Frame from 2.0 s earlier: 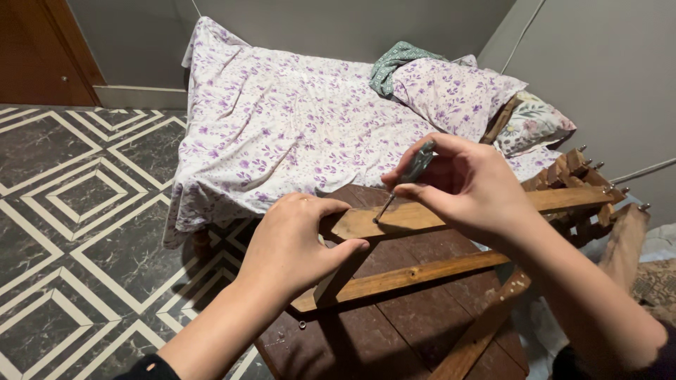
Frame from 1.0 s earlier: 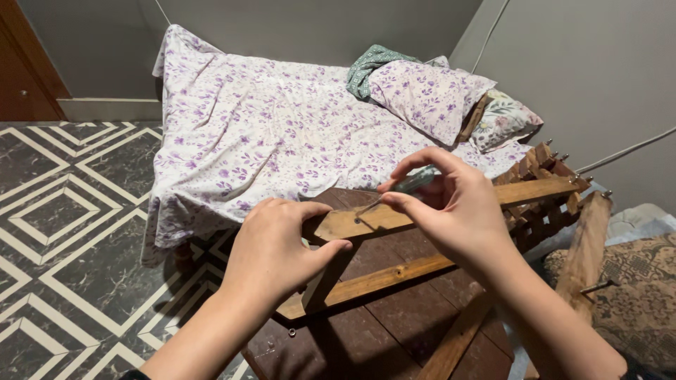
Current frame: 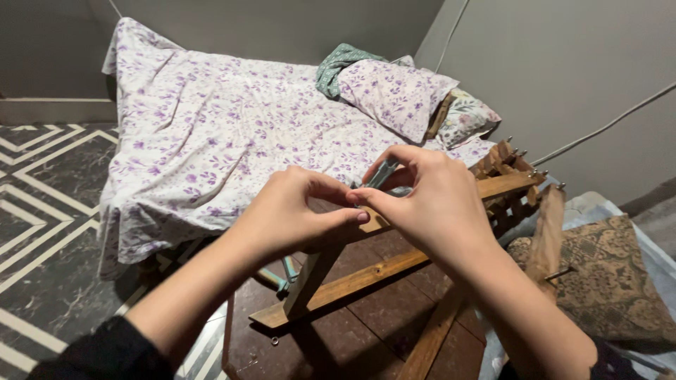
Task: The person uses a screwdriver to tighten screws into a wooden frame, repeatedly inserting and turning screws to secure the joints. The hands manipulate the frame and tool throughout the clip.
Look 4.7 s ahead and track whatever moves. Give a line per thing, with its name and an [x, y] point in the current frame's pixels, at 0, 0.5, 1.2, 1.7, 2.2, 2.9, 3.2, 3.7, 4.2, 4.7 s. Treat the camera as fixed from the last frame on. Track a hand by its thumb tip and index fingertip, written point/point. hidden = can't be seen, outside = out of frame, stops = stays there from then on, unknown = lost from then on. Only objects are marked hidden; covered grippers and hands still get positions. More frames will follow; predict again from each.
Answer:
green-handled screwdriver: [375, 179] [359, 184] hidden hidden hidden [384, 186] stops
left hand: [359, 219]/[354, 202] [347, 204]/[357, 192] [338, 213]/[336, 220] [347, 217]/[348, 211] [348, 223]/[352, 215] [342, 263]/[313, 196] [342, 246]/[318, 212] [345, 243]/[323, 210] [347, 239]/[324, 208] [341, 238]/[322, 208]
right hand: [358, 195]/[376, 186] [369, 121]/[356, 113] [382, 108]/[357, 155] [393, 99]/[370, 158] [374, 106]/[369, 165] [436, 110]/[428, 147] [437, 103]/[430, 158] [422, 103]/[428, 161] [413, 105]/[409, 141] [462, 104]/[437, 157]

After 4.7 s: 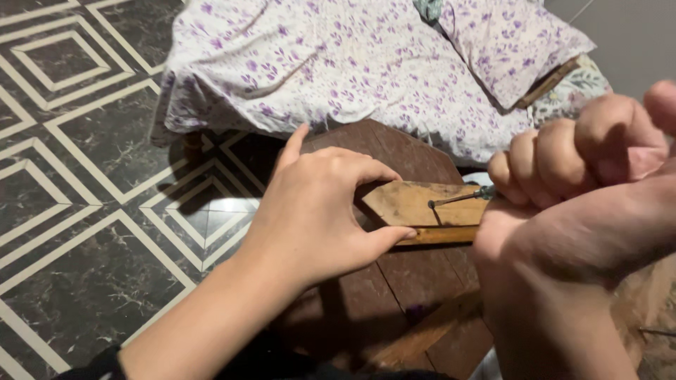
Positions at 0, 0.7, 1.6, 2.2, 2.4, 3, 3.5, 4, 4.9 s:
green-handled screwdriver: [486, 192] [468, 188] [464, 176] [441, 185] [440, 184] [451, 165] [492, 157] [470, 151] hidden
left hand: [403, 236]/[390, 187] [401, 234]/[389, 180] [397, 220]/[385, 166] [400, 230]/[389, 180] [403, 233]/[393, 182] [433, 228]/[431, 154] [458, 169]/[480, 141] [444, 169]/[454, 153] [435, 184]/[432, 179]
right hand: outside/[616, 190] [499, 182]/[546, 186] [561, 141]/[557, 198] [487, 157]/[516, 196] [496, 144]/[509, 190] [560, 148]/[526, 210] [601, 102]/[541, 150] [514, 80]/[531, 61] [601, 13]/[473, 110]

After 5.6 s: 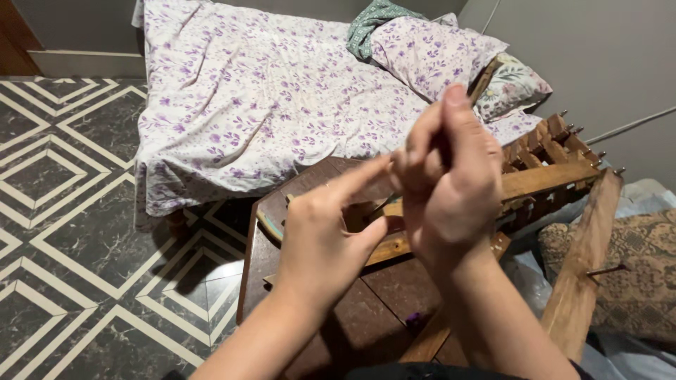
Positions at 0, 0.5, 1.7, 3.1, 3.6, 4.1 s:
green-handled screwdriver: [391, 198] [416, 174] [414, 175] [413, 171] [414, 183] [416, 173]
left hand: [390, 220]/[380, 158] [363, 232]/[334, 185] [367, 232]/[340, 195] [366, 241]/[344, 201] [368, 240]/[343, 203] [372, 243]/[348, 205]
right hand: [467, 98]/[434, 164] [515, 83]/[480, 131] [492, 113]/[486, 99] [408, 164]/[402, 158] [412, 189]/[400, 176] [418, 173]/[404, 166]

